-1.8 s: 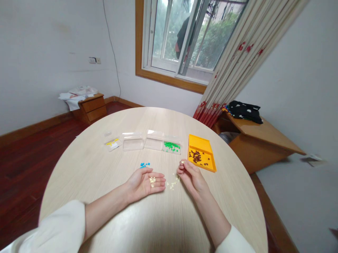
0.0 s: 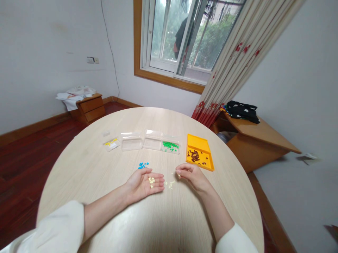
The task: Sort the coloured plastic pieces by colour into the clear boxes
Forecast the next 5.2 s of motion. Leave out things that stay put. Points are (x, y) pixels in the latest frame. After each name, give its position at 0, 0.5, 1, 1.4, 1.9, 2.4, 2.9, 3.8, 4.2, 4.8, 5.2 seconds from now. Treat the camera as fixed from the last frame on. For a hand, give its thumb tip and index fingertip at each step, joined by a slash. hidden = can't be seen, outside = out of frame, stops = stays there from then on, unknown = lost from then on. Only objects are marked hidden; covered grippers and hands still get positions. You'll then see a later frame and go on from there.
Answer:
pale yellow plastic pieces: (152, 181) (152, 182) (148, 174) (138, 162) (146, 171) (148, 174) (132, 162) (144, 170) (149, 177) (143, 170) (142, 170)
left hand: (154, 170)/(163, 176) (154, 170)/(163, 176) (149, 165)/(157, 166) (138, 157)/(145, 152) (146, 160)/(157, 164) (148, 165)/(154, 166) (137, 156)/(130, 157) (145, 161)/(152, 162) (151, 167)/(159, 172) (148, 166)/(145, 166) (148, 166)/(144, 166)
right hand: (176, 172)/(176, 171) (179, 167)/(179, 164) (166, 176)/(164, 175) (156, 204)/(152, 208) (168, 169)/(167, 167) (165, 172)/(160, 168) (155, 184)/(146, 179) (166, 172)/(162, 173) (166, 174)/(160, 173) (176, 175)/(168, 176) (169, 185)/(162, 184)

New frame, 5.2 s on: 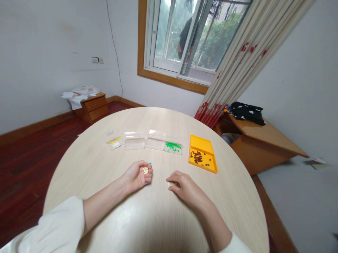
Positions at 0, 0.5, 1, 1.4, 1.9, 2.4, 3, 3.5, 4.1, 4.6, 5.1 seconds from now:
pale yellow plastic pieces: (145, 170) (145, 170) (145, 171) (149, 173) (155, 182) (148, 172) (150, 174) (152, 178) (152, 176) (152, 177) (154, 181)
left hand: (150, 166)/(147, 166) (150, 166)/(148, 166) (150, 166)/(148, 166) (151, 166)/(153, 167) (156, 172)/(166, 178) (150, 166)/(154, 164) (152, 165)/(160, 168) (154, 167)/(163, 173) (153, 167)/(162, 170) (153, 167)/(161, 170) (155, 169)/(165, 177)
right hand: (171, 185)/(165, 184) (172, 183)/(167, 185) (171, 183)/(165, 184) (171, 177)/(169, 178) (168, 171)/(168, 170) (169, 174)/(165, 174) (170, 173)/(167, 177) (174, 174)/(168, 174) (176, 186)/(171, 188) (176, 181)/(173, 184) (171, 176)/(170, 178)

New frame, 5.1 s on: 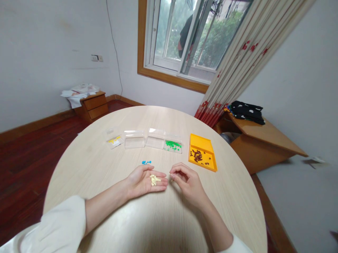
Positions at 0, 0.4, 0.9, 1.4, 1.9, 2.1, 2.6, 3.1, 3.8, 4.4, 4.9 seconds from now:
pale yellow plastic pieces: (154, 180) (155, 179) (154, 176) (154, 177) (131, 147) (130, 145) (127, 142) (132, 143) stops
left hand: (155, 168)/(165, 176) (156, 169)/(164, 175) (153, 175)/(162, 169) (153, 170)/(164, 171) (126, 141)/(136, 140) (124, 137)/(133, 136) (119, 133)/(127, 134) (127, 140)/(121, 136) (115, 131)/(126, 135) (122, 135)/(125, 132) (118, 145)/(121, 144)
right hand: (171, 174)/(170, 177) (172, 172)/(169, 175) (175, 180)/(172, 182) (170, 173)/(164, 170) (171, 171)/(166, 170) (172, 172)/(165, 171) (170, 174)/(164, 174) (170, 174)/(163, 174) (169, 175)/(163, 175) stops

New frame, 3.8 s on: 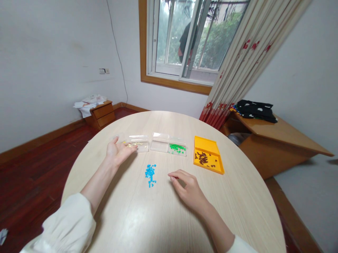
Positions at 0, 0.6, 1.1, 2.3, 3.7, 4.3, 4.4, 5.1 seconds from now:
pile of blue plastic pieces: (150, 174) (150, 174) (150, 174) (150, 174) (150, 174) (150, 174) (150, 174) (163, 189)
left hand: (121, 137)/(131, 140) (127, 141)/(130, 138) (124, 150)/(126, 149) (120, 152)/(123, 153) (126, 149)/(128, 150) (135, 145)/(137, 144) (139, 148)/(142, 149) (168, 174)/(175, 171)
right hand: (172, 177)/(167, 178) (172, 178)/(166, 180) (171, 179)/(166, 180) (171, 180)/(166, 180) (171, 179)/(165, 181) (170, 180)/(164, 181) (170, 178)/(165, 179) (177, 172)/(172, 171)

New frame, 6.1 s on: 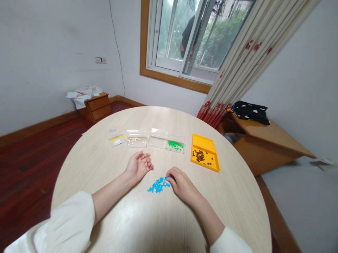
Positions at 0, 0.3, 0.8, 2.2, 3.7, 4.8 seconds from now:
small bunch of blue plastic pieces: (167, 178) (173, 168) (154, 169) (155, 172) (155, 172) (149, 167)
left hand: (144, 153)/(148, 155) (149, 155)/(159, 160) (155, 160)/(166, 167) (155, 159)/(162, 167) (156, 160)/(164, 169) (152, 160)/(157, 161)
right hand: (169, 178)/(166, 180) (173, 168)/(171, 170) (172, 169)/(165, 164) (176, 168)/(170, 164) (169, 174)/(164, 165) (171, 169)/(164, 167)

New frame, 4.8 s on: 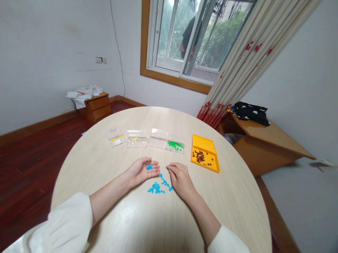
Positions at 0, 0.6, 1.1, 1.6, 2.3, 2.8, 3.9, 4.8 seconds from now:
left hand: (153, 161)/(157, 161) (153, 162)/(156, 162) (156, 163)/(159, 168) (151, 160)/(144, 163) stops
right hand: (171, 170)/(164, 168) (172, 170)/(166, 169) (174, 168)/(168, 163) (162, 177)/(159, 178) (158, 180)/(154, 178) (167, 170)/(164, 167) (163, 183)/(159, 180) (169, 178)/(163, 178)

